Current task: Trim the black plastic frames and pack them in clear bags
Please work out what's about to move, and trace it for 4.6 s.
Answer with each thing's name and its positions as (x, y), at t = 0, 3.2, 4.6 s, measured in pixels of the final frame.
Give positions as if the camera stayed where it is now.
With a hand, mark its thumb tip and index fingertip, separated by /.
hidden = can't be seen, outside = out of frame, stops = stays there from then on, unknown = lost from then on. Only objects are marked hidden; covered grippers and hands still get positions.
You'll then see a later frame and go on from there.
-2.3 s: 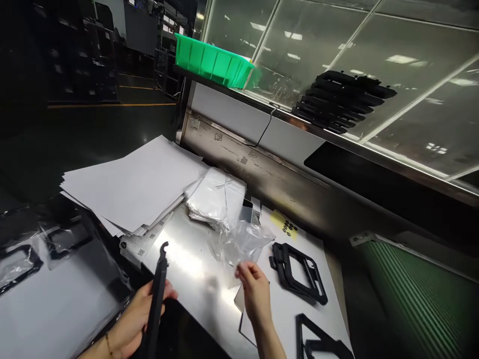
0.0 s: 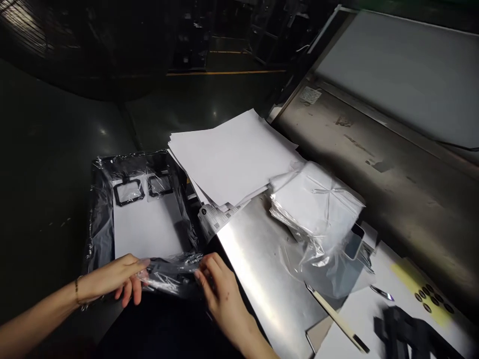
black plastic frame: (171, 277) hidden (148, 237)
black plastic frame: hidden (230, 266) (221, 319)
clear plastic bag: (172, 276) hidden (148, 237)
clear plastic bag: hidden (313, 259) (275, 318)
left hand: (152, 259)/(145, 284) (238, 257)/(231, 255) (233, 286)/(232, 253)
right hand: (199, 270)/(197, 276) (322, 252)/(319, 250) (321, 301)/(306, 299)

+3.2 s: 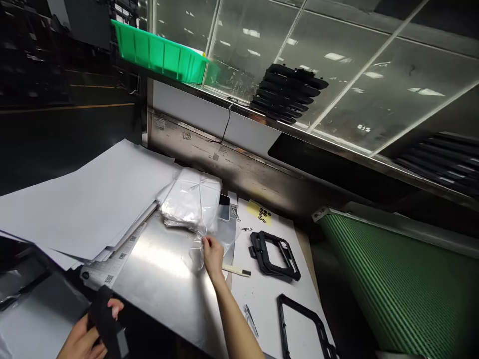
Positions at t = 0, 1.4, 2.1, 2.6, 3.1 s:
black plastic frame: (107, 324) outside outside outside outside
clear plastic bag: (199, 244) (175, 328) (143, 352) outside outside
left hand: (117, 304)/(122, 305) (92, 354)/(116, 304) (121, 346)/(123, 349) (116, 335)/(128, 324) outside
right hand: (200, 235)/(201, 234) (200, 277)/(193, 284) outside outside unknown

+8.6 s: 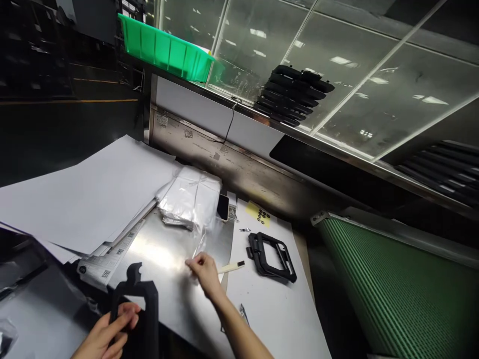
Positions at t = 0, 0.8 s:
black plastic frame: (135, 314) outside
clear plastic bag: (199, 239) (168, 307)
left hand: (133, 306)/(135, 313) (119, 327)/(129, 299)
right hand: (185, 257)/(186, 260) (193, 275)/(182, 290)

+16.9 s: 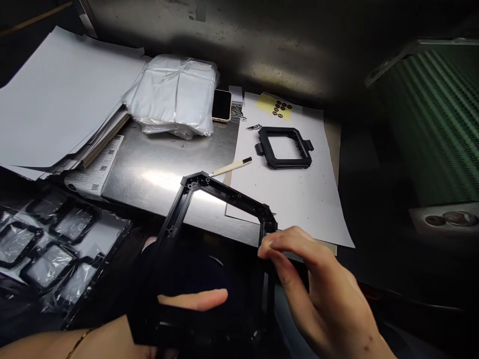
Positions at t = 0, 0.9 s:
right hand: (279, 259)/(269, 256) (266, 219)/(272, 206)

